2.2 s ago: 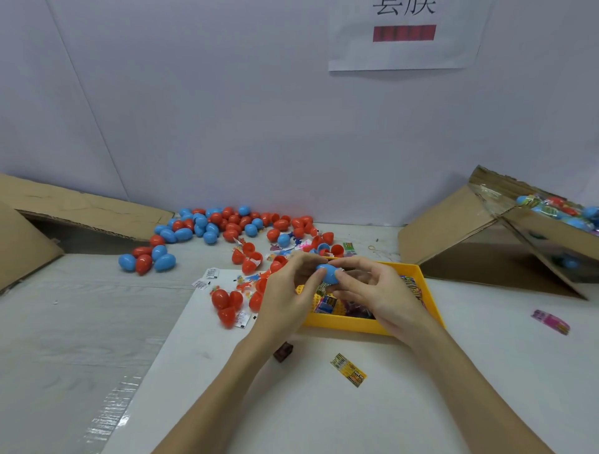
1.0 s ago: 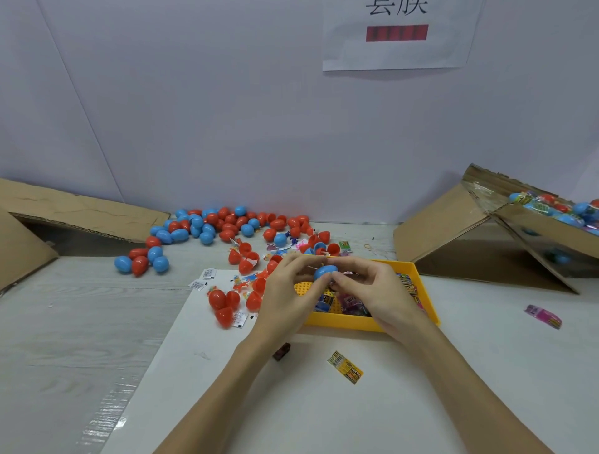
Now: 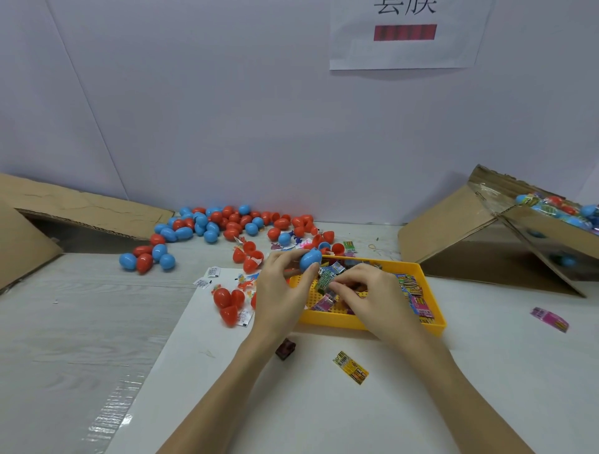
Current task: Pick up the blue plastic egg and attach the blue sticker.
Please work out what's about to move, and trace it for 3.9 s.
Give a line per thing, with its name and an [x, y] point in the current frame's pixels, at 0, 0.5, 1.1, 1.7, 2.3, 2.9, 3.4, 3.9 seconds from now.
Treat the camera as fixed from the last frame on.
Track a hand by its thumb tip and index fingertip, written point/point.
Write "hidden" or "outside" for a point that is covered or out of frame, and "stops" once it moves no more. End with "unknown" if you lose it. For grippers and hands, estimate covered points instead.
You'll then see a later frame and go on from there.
blue plastic egg: [311, 260] [310, 264] [309, 270] [311, 272] [332, 272] stops
blue sticker sleeve: [331, 291] [341, 272] [331, 273] [332, 273] [347, 270] [342, 271] [340, 264] [343, 266]
left hand: [316, 262]/[307, 247] [311, 259]/[324, 249] [331, 283]/[329, 278] [326, 293]/[330, 282] [335, 277]/[329, 260] [333, 275]/[327, 256] [333, 269]/[328, 257] [335, 273]/[331, 254]
right hand: [331, 282]/[329, 281] [348, 272]/[343, 263] [334, 282]/[328, 270] [335, 284]/[331, 276] [355, 260]/[353, 265] [348, 265]/[346, 262] [345, 265]/[343, 250] [344, 265]/[345, 253]

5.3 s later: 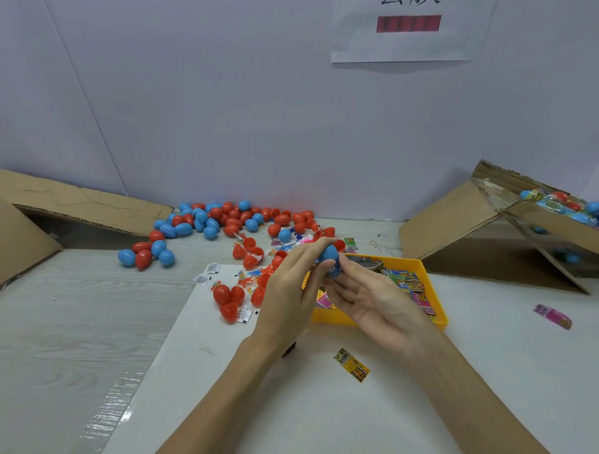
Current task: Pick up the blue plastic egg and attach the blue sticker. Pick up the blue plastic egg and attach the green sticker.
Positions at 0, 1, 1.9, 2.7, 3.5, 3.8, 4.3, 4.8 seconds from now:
blue plastic egg: [211, 233] [211, 233] [211, 233] [211, 233] [211, 233] [211, 233] [214, 223] [307, 253]
left hand: [324, 260]/[326, 235] [323, 264]/[325, 245] [327, 257]/[333, 245] [325, 262]/[331, 250] [321, 279]/[322, 271] [321, 272]/[313, 250] [226, 232]/[217, 230] [317, 260]/[311, 246]
right hand: [338, 257]/[323, 256] [334, 262]/[320, 265] [329, 267]/[338, 250] [335, 266]/[337, 260] [371, 250]/[357, 252] [362, 253]/[345, 257] [358, 258]/[344, 261] [352, 261]/[340, 263]

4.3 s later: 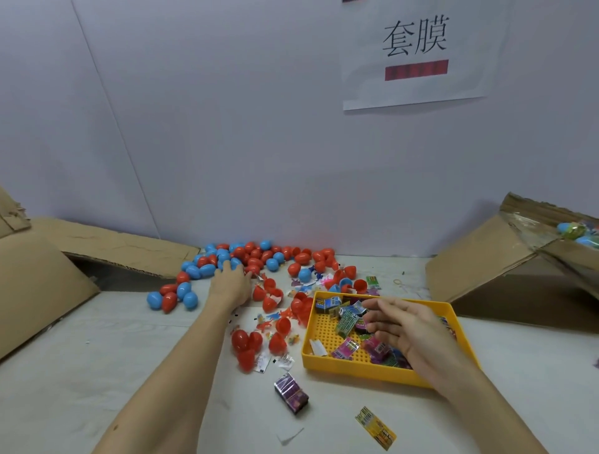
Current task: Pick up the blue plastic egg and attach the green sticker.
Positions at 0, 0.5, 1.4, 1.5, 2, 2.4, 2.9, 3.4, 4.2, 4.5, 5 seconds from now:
blue plastic egg: [234, 265] [319, 304] [350, 324] [350, 326] [311, 304] [303, 303] [313, 322] [310, 322] [324, 329] [331, 316] [343, 324]
green sticker sleeve: [347, 323] [347, 323] [345, 323] [345, 323] [344, 323] [345, 315] [346, 315] [349, 320] [351, 307] [370, 307] [366, 314]
left hand: [247, 273]/[238, 270] [334, 306]/[327, 292] [356, 326]/[348, 299] [355, 328]/[350, 304] [323, 302]/[322, 287] [312, 296]/[311, 275] [350, 321]/[343, 307] [341, 316]/[336, 311] [353, 323]/[350, 315] [341, 320]/[343, 295] [348, 322]/[345, 304]
right hand: [378, 302]/[363, 306] [371, 307]/[358, 309] [360, 308]/[354, 315] [362, 304]/[355, 316] [343, 329]/[338, 328] [356, 318]/[349, 308] [348, 321]/[350, 309] [345, 324]/[344, 314] [357, 304]/[353, 295] [374, 299]/[373, 297] [370, 299]/[368, 311]

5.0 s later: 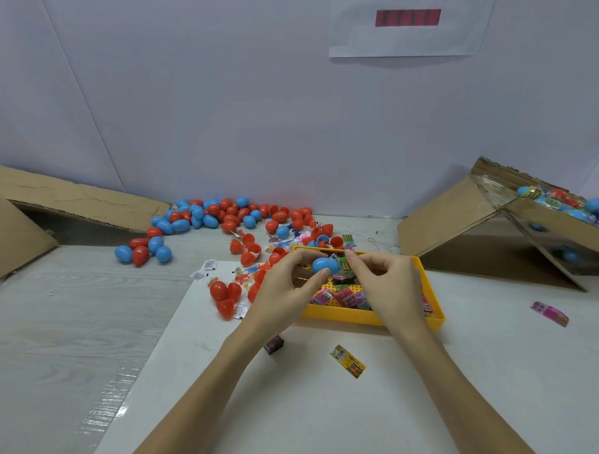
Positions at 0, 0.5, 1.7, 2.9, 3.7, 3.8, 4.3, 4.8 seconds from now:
blue plastic egg: [326, 267] [320, 261] [324, 262] [322, 260] [328, 271] [330, 265] [326, 257] [381, 222]
green sticker sleeve: [344, 264] [333, 262] [331, 263] [326, 265] [328, 268] [332, 263] [358, 243] [382, 224]
left hand: [328, 270]/[325, 254] [323, 266]/[319, 250] [319, 256]/[319, 240] [319, 258]/[327, 235] [320, 260]/[332, 247] [326, 263]/[335, 242] [324, 263]/[328, 241] [305, 263]/[312, 246]
right hand: [349, 249]/[347, 260] [337, 261]/[337, 250] [337, 254]/[330, 251] [326, 258]/[315, 263] [330, 256]/[313, 264] [333, 251]/[318, 255] [327, 255]/[328, 244] [392, 215]/[373, 224]

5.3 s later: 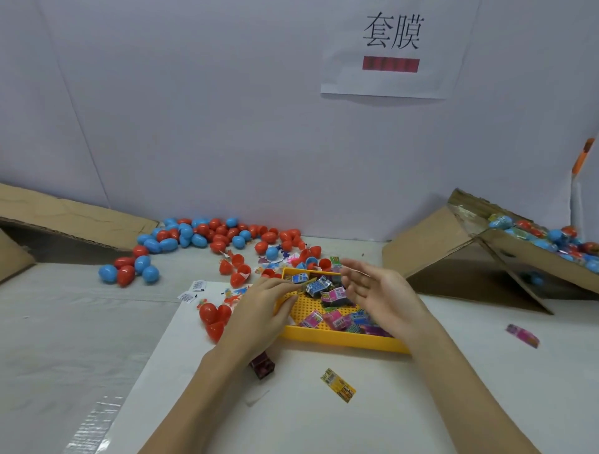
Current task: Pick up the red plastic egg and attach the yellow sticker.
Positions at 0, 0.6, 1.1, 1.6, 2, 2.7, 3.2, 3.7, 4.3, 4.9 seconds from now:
red plastic egg: [218, 247] hidden hidden [313, 292] [314, 299] [317, 281] [320, 284] [321, 287] [314, 287] [299, 282]
left hand: [296, 294]/[301, 280] [262, 243]/[255, 235] [251, 244]/[251, 239] [323, 299]/[322, 288] [315, 306]/[322, 294] [317, 286]/[309, 259] [318, 287]/[318, 270] [318, 284]/[322, 271] [321, 287]/[318, 275] [304, 278]/[304, 272]
right hand: [357, 265]/[341, 265] [345, 272]/[329, 272] [341, 273]/[325, 274] [326, 284]/[319, 279] [322, 282]/[317, 281] [319, 289]/[317, 280] [322, 285]/[319, 279] [327, 278]/[322, 281] [328, 280]/[323, 279] [374, 296]/[377, 285]

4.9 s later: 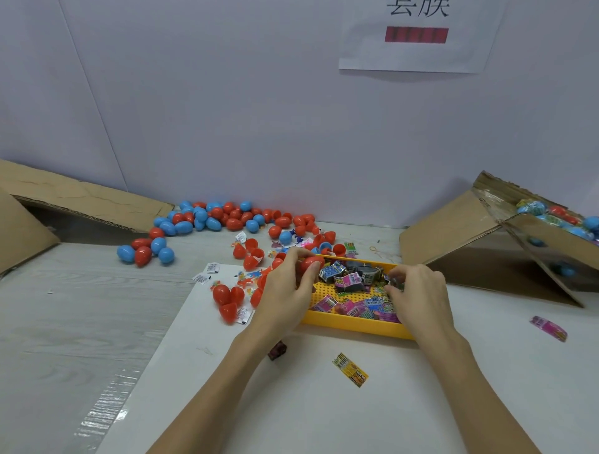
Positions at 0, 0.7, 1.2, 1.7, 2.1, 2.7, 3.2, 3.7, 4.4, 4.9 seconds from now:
red plastic egg: [312, 265] [314, 268] [314, 271] [314, 276] [315, 280] [331, 273] [330, 272] [330, 269] [333, 262] [334, 258]
yellow sticker sleeve: hidden [378, 274] [341, 274] [340, 280] [343, 276] [348, 271] [341, 272] [340, 262] stops
left hand: [317, 262]/[316, 256] [321, 265]/[320, 260] [333, 266]/[337, 265] [331, 276]/[329, 275] [334, 284]/[332, 281] [337, 275]/[331, 261] [335, 272]/[333, 260] [329, 270]/[331, 250] [336, 272]/[330, 246] [340, 272]/[335, 238]
right hand: [388, 282]/[391, 272] [375, 271]/[375, 270] [349, 268]/[347, 263] [353, 274]/[337, 267] [336, 284]/[331, 277] [355, 262]/[350, 271] [345, 270]/[342, 269] [345, 270]/[346, 255] [345, 265]/[344, 251] [346, 261]/[341, 251]

